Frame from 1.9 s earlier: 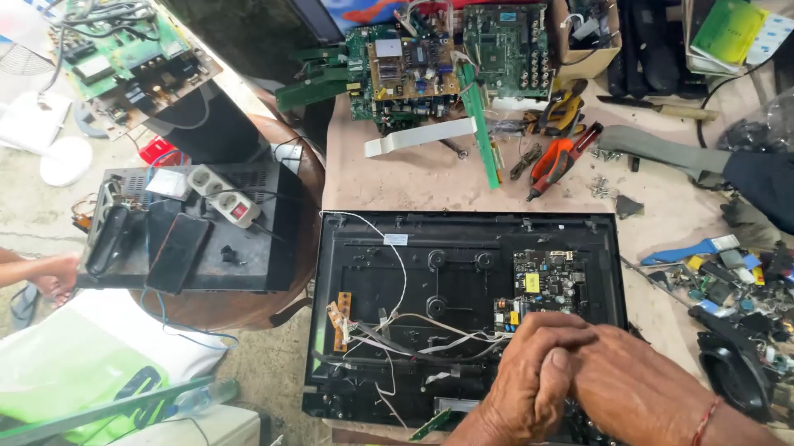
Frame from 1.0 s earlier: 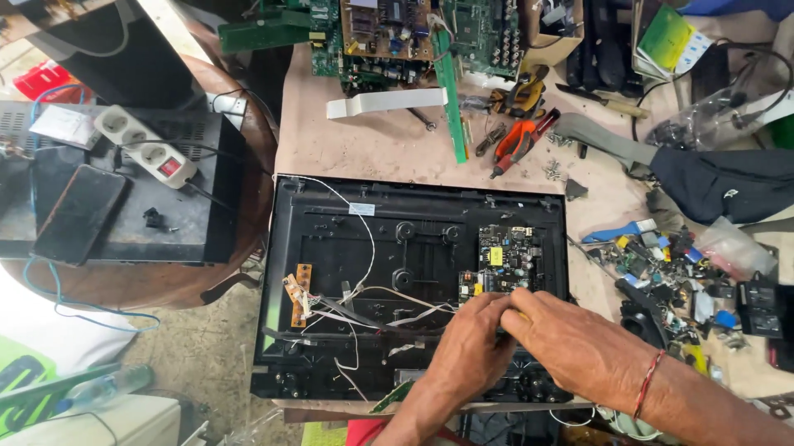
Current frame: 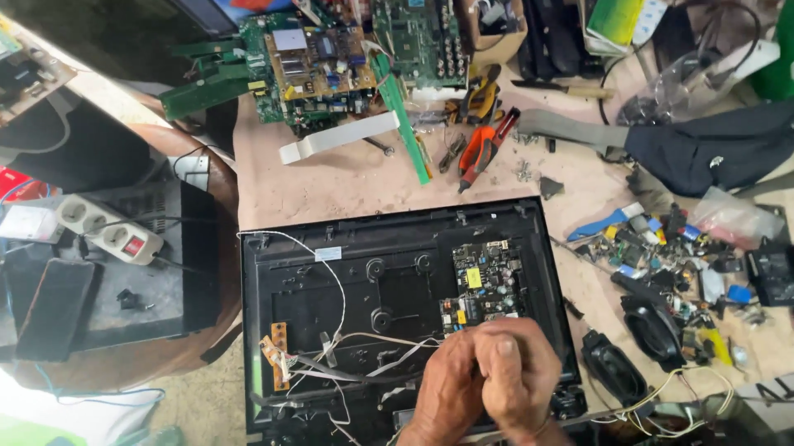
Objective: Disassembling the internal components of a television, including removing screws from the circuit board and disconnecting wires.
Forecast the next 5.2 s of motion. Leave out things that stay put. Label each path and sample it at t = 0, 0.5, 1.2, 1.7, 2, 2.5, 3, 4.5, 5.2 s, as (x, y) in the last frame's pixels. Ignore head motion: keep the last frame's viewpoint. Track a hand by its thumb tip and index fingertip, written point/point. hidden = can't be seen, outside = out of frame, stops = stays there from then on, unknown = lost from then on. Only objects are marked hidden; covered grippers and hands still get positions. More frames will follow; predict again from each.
yellow screwdriver: hidden hidden (503, 332) (490, 341) (491, 342) (491, 342) (492, 344) (575, 373) (596, 398)
grey and white wire bundle: (407, 354) (407, 354) (407, 354) (407, 354) (407, 354) (407, 354) (407, 354) (386, 365) (385, 363)
left hand: (485, 360)/(483, 356) (467, 353)/(480, 365) (491, 342)/(496, 320) (484, 344)/(487, 337) (483, 360)/(490, 335) (453, 345)/(465, 309) (416, 350)/(419, 317) (463, 331)/(463, 345) (461, 330)/(463, 330)
right hand: (503, 343)/(483, 332) (473, 352)/(455, 361) (487, 340)/(475, 290) (467, 340)/(459, 332) (474, 386)/(473, 356) (506, 376)/(497, 372) (490, 358)/(519, 354) (593, 400)/(594, 371) (616, 424)/(617, 401)

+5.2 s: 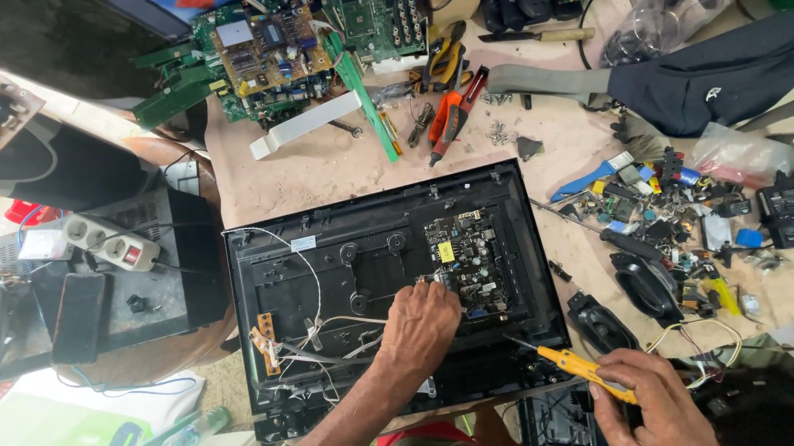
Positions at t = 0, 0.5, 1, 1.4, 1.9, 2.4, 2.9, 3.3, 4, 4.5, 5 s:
yellow screwdriver: (573, 364) (573, 361) (572, 359) (568, 368) (570, 374) (567, 369) (565, 372) (564, 372) (560, 390) (477, 376) (469, 389)
grey and white wire bundle: (370, 344) (357, 354) (333, 359) (357, 353) (364, 351) (358, 352) (367, 354) (370, 351) (377, 344) stops
left hand: (438, 307)/(441, 307) (420, 310)/(424, 312) (420, 313)/(414, 309) (441, 308)/(440, 312) (426, 304)/(440, 318) (440, 308)/(444, 312) (440, 326)/(444, 322) (443, 327)/(449, 312) (454, 332)/(453, 317) (441, 326)/(449, 317) (448, 330)/(465, 325)
right hand: (593, 389)/(595, 366) (592, 384)/(599, 360) (595, 384)/(594, 366) (589, 390)/(590, 374) (587, 403)/(600, 378) (583, 392)/(586, 375) (585, 397)/(594, 377) (582, 398)/(592, 375) (580, 411)/(587, 387) (458, 337)/(460, 327) (461, 339)/(460, 332)

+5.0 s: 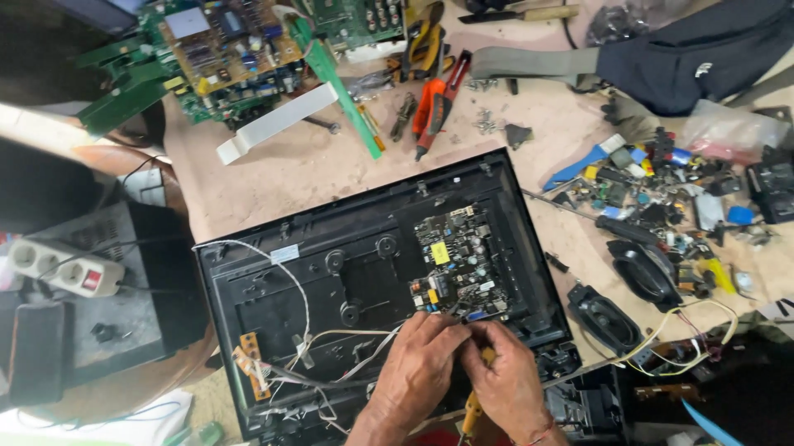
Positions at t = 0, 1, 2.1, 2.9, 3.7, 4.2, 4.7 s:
grey and white wire bundle: (375, 354) (367, 365) (361, 368) (360, 365) (358, 361) (365, 359) (357, 363)
left hand: (451, 335)/(469, 329) (454, 335)/(460, 327) (442, 341)/(454, 320) (455, 338)/(457, 320) (457, 344)/(459, 320) (445, 344)/(448, 329) (443, 346)/(444, 327)

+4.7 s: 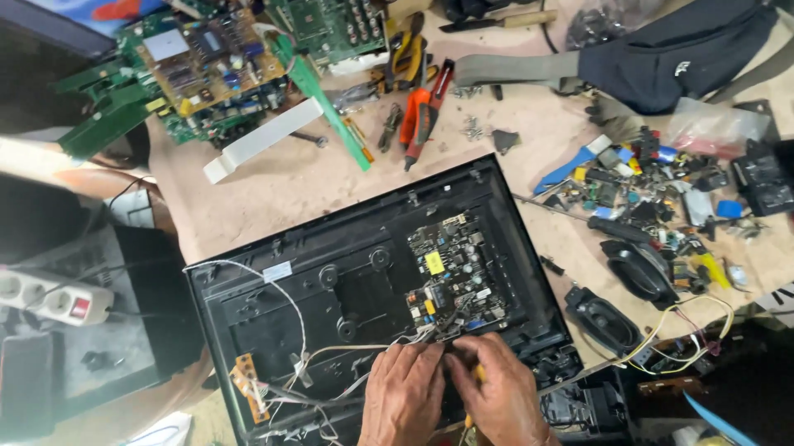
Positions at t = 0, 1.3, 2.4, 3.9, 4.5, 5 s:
yellow screwdriver: (475, 396) (439, 227) (432, 231) (427, 244) (412, 230) (409, 234)
grey and white wire bundle: (355, 384) (386, 360) stops
left hand: (441, 362)/(441, 342) (425, 241)/(434, 239) (424, 250)/(424, 253) (426, 243)/(425, 247) (429, 247)/(425, 245) (414, 244)/(414, 252)
right hand: (449, 361)/(456, 343) (430, 232)/(431, 199) (402, 223)/(439, 214) (406, 263)/(444, 236) (403, 234)/(425, 227) (420, 250)/(394, 250)

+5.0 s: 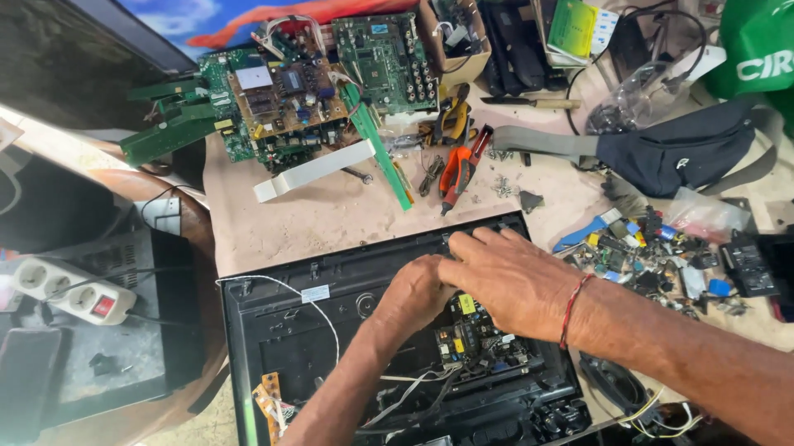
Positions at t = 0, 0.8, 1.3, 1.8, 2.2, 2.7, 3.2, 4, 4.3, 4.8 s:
yellow screwdriver: (465, 268) (460, 272) (558, 281) outside (710, 421) (576, 242) (559, 246) (540, 257) (544, 263) (550, 272)
left hand: (451, 279)/(449, 287) (445, 278)/(449, 278) (444, 270)/(448, 280) (576, 299)/(587, 303) (605, 253)/(599, 248) (550, 254)/(550, 255) (535, 256)/(537, 257) (530, 256)/(531, 266) (541, 280)/(546, 278) (548, 292)/(554, 281)
right hand: (474, 283)/(448, 281) (454, 278)/(453, 260) (583, 299)/(565, 273) outside (738, 439)/(750, 417) (567, 255)/(572, 221) (552, 257)/(557, 223) (532, 270)/(556, 263) (542, 290)/(539, 282) (548, 293)/(585, 316)

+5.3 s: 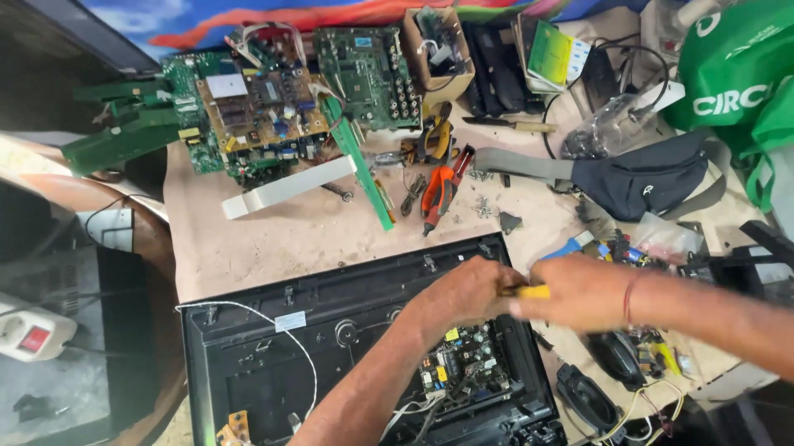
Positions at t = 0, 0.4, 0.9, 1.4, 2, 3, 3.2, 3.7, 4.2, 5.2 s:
left hand: (519, 307)/(520, 295) (516, 305)/(509, 303) (487, 290)/(496, 278) (396, 313)/(410, 281) (489, 323)/(483, 279) (514, 292)/(520, 282) (514, 289)/(522, 284) (510, 290)/(518, 278) (516, 293)/(518, 272) (514, 295)/(516, 267)
right hand: (508, 320)/(539, 307) (536, 301)/(539, 316) (529, 297)/(543, 303) (511, 288)/(547, 301) (529, 296)/(525, 300) (530, 309)/(523, 273) (522, 282)/(554, 298) (514, 275)/(532, 304) (525, 280)/(535, 270) (576, 289)/(530, 291)

